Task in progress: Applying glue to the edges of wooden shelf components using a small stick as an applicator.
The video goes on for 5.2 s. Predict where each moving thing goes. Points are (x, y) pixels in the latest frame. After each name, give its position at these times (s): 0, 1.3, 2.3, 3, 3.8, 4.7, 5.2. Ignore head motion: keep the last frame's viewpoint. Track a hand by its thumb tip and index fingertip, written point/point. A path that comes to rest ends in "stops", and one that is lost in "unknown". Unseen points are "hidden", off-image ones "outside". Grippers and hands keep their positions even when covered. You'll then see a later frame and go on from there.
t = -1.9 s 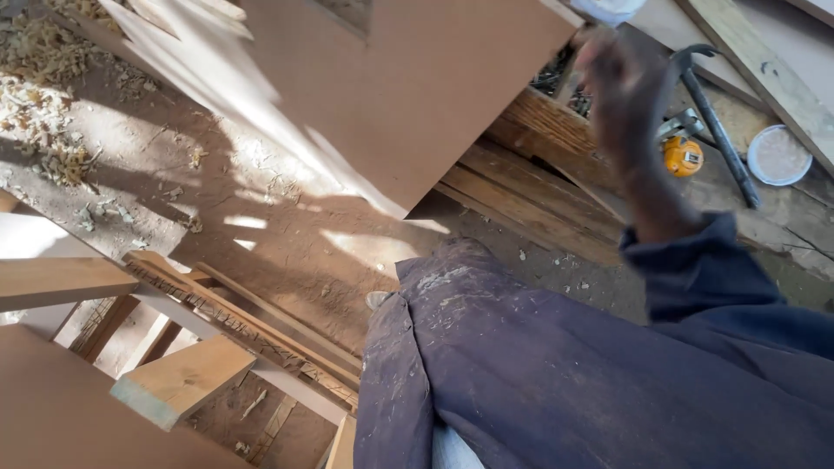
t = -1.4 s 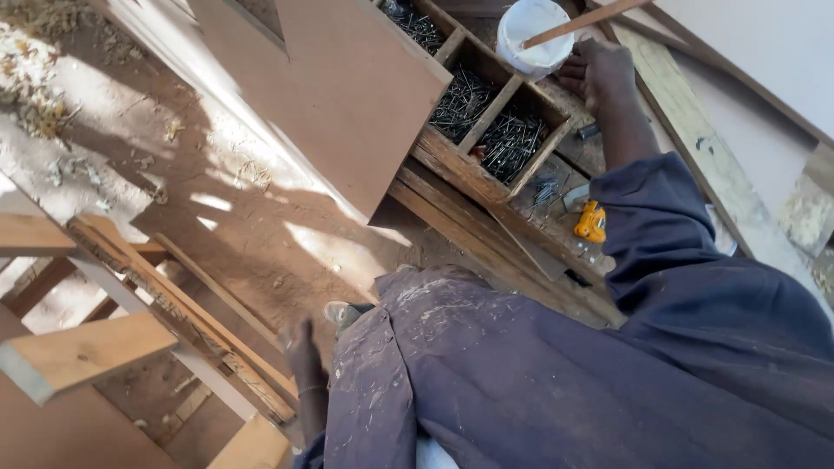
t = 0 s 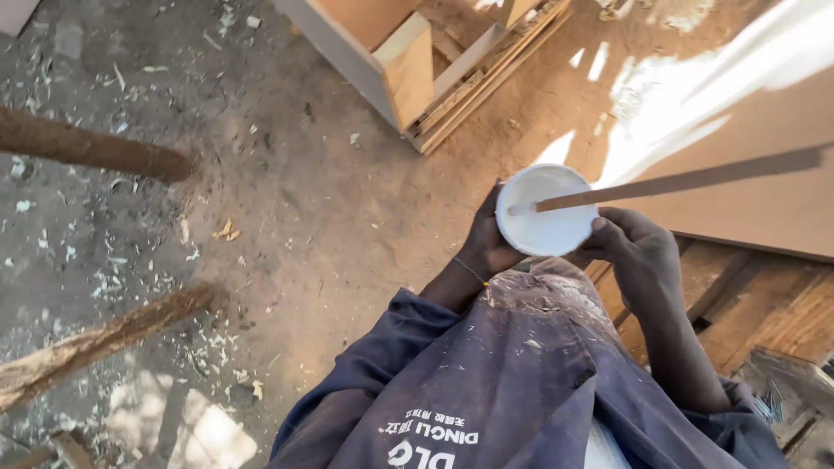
white plastic glue tub: (546, 210) (407, 113) (290, 24) (292, 54) (296, 63) (305, 62) (307, 56)
thin wooden applicator stick: (678, 181) (509, 106) (460, 70) (450, 85) (415, 111) (443, 85) (452, 73)
left hand: (500, 182)/(548, 187) (374, 103)/(394, 119) (257, 28)/(293, 42) (259, 56)/(293, 68) (260, 61)/(294, 76) (267, 56)/(302, 74) (272, 53)/(305, 67)
right hand: (598, 223)/(586, 218) (468, 81)/(467, 89) (462, 74)/(461, 61) (452, 96)/(450, 86) (425, 123)/(418, 108) (440, 87)/(436, 75) (454, 78)/(453, 68)

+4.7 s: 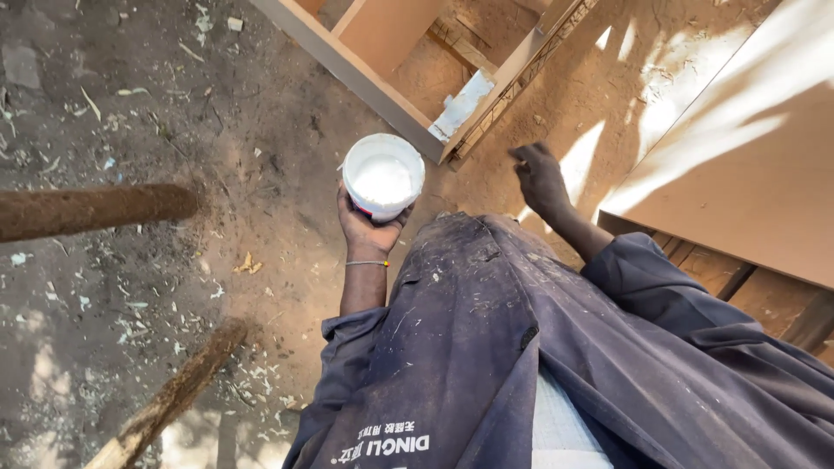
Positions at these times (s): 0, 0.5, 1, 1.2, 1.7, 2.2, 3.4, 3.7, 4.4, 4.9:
white plastic glue tub: (383, 176) (382, 167) (410, 135) (436, 100) (608, 29) outside outside outside outside outside
thin wooden applicator stick: (506, 141) (516, 124) (496, 141) (514, 129) outside outside outside outside outside outside
left hand: (339, 173)/(371, 176) (343, 168)/(373, 167) (372, 132)/(403, 132) (411, 95)/(441, 97) (585, 15)/(600, 21) outside outside outside outside outside
right hand: (517, 162)/(511, 149) (531, 149)/(528, 137) (516, 158)/(509, 147) (545, 140)/(536, 131) outside outside outside outside outside outside

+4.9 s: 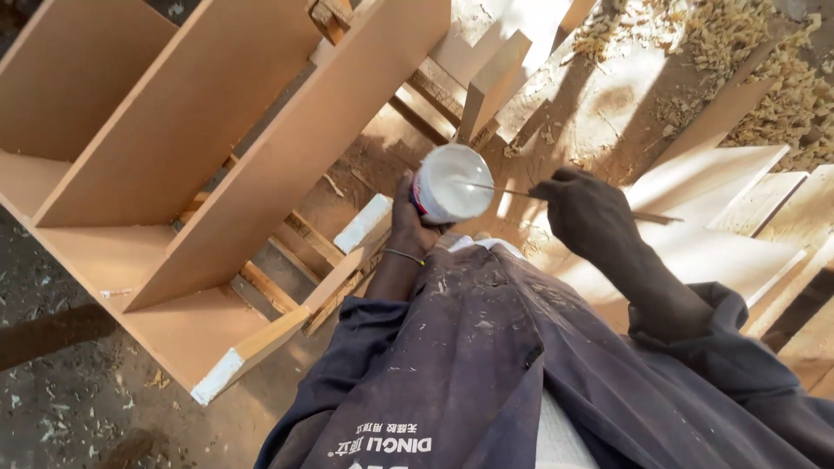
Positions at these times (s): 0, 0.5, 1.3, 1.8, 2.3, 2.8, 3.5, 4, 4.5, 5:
white plastic glue tub: (452, 184) (448, 126) (449, 90) (497, 86) (470, 83) (442, 92) (432, 91) (426, 89) (422, 92) (436, 81)
thin wooden applicator stick: (567, 201) (547, 175) (556, 80) (561, 77) (538, 107) (529, 99) (518, 120) (568, 76) (564, 63) (571, 67)
left hand: (410, 169)/(430, 180) (408, 113)/(438, 125) (409, 84)/(441, 87) (454, 82)/(480, 87) (426, 80)/(453, 87) (398, 87)/(426, 96) (391, 83)/(421, 96) (383, 82)/(416, 89) (381, 87)/(414, 92) (394, 75)/(426, 85)
right hand: (551, 199)/(531, 198) (563, 188)/(551, 179) (579, 107)/(576, 89) (583, 105)/(577, 87) (566, 129)/(556, 110) (554, 131)/(548, 114) (553, 140)/(546, 128) (586, 89)/(575, 82) (570, 99)/(578, 75) (580, 120)/(586, 82)

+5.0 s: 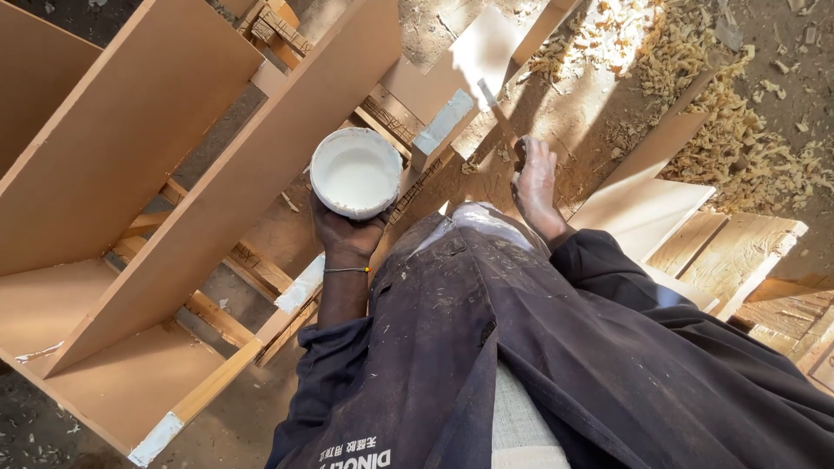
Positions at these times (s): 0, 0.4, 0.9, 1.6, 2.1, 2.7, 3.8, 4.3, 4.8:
white plastic glue tub: (356, 173) (400, 134) (570, 53) outside (565, 16) (574, 15) (575, 10) (582, 15) (544, 51)
thin wooden applicator stick: (506, 126) (517, 94) (720, 67) (657, 15) outside outside outside outside outside
left hand: (309, 172)/(347, 173) (361, 126)/(390, 132) (528, 24)/(542, 38) outside outside/(557, 7) outside/(561, 2) outside outside (504, 40)/(523, 43)
right hand: (515, 176)/(520, 143) (531, 141)/(534, 112) (661, 65)/(646, 80) (685, 40)/(670, 37) (650, 15)/(640, 3) (654, 10)/(640, 1) (646, 25)/(638, 9) (664, 12)/outside outside

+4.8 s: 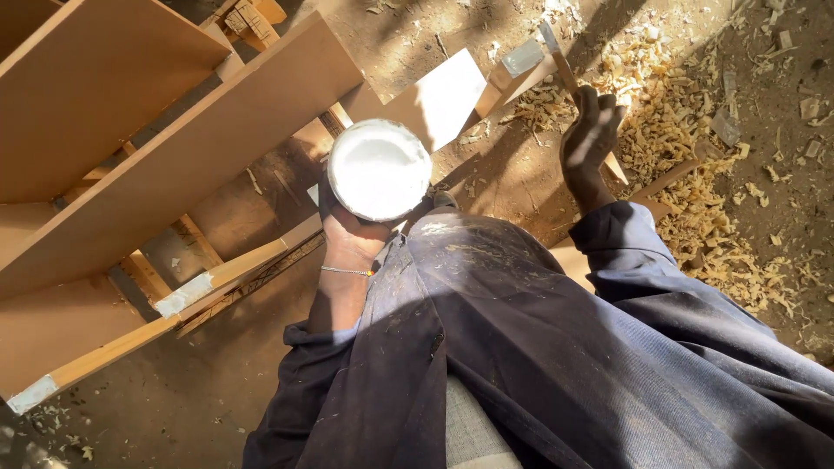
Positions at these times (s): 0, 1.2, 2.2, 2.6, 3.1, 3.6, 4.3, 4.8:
white plastic glue tub: (379, 171) (244, 216) (178, 144) (184, 184) (183, 204) (174, 223) (173, 238) (170, 252)
thin wooden applicator stick: (573, 89) (316, 206) (356, 22) (357, 36) (344, 18) (307, 69) (266, 70) (240, 109)
left hand: (328, 157)/(363, 157) (183, 219)/(227, 219) (115, 158)/(168, 151) (127, 195)/(168, 181) (127, 224)/(168, 207) (116, 245)/(156, 228) (120, 267)/(160, 246) (114, 280)/(152, 259)
right hand: (582, 107)/(571, 98) (288, 216)/(292, 219) (390, 37)/(384, 28) (393, 38)/(383, 30) (378, 33)/(368, 23) (340, 64)/(330, 58) (304, 80)/(293, 72) (273, 109)/(263, 103)

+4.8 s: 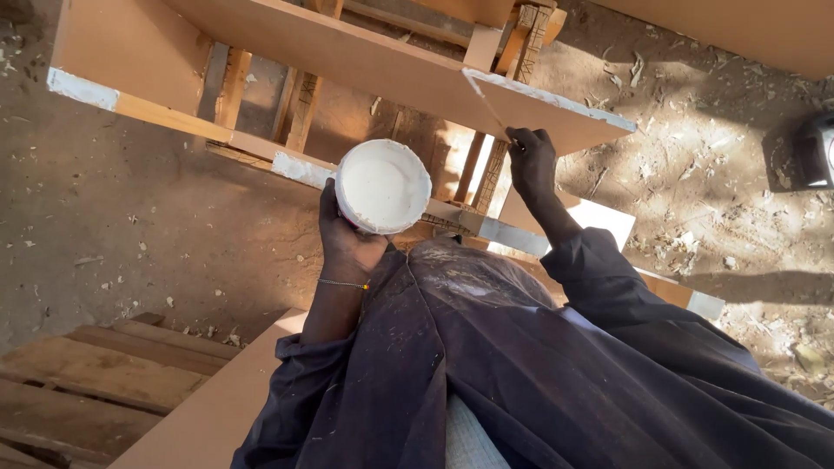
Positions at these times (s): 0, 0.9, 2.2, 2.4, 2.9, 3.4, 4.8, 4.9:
white plastic glue tub: (383, 186) (359, 191) (386, 187) (383, 189) (342, 188) (156, 162) (178, 73) (168, 71)
thin wooden applicator stick: (493, 111) (462, 89) (571, 126) (588, 140) (531, 126) (416, 76) (575, 141) (582, 137)
left hand: (329, 164)/(360, 171) (301, 182)/(335, 184) (332, 172)/(363, 177) (330, 173)/(360, 177) (288, 162)/(319, 160) (104, 148)/(149, 135) (171, 61)/(215, 69) (161, 59)/(205, 67)
right hand: (514, 139)/(511, 126) (474, 129)/(471, 117) (574, 169)/(574, 159) (595, 178)/(593, 173) (536, 164)/(538, 151) (429, 132)/(429, 117) (539, 167)/(557, 158) (553, 171)/(566, 156)

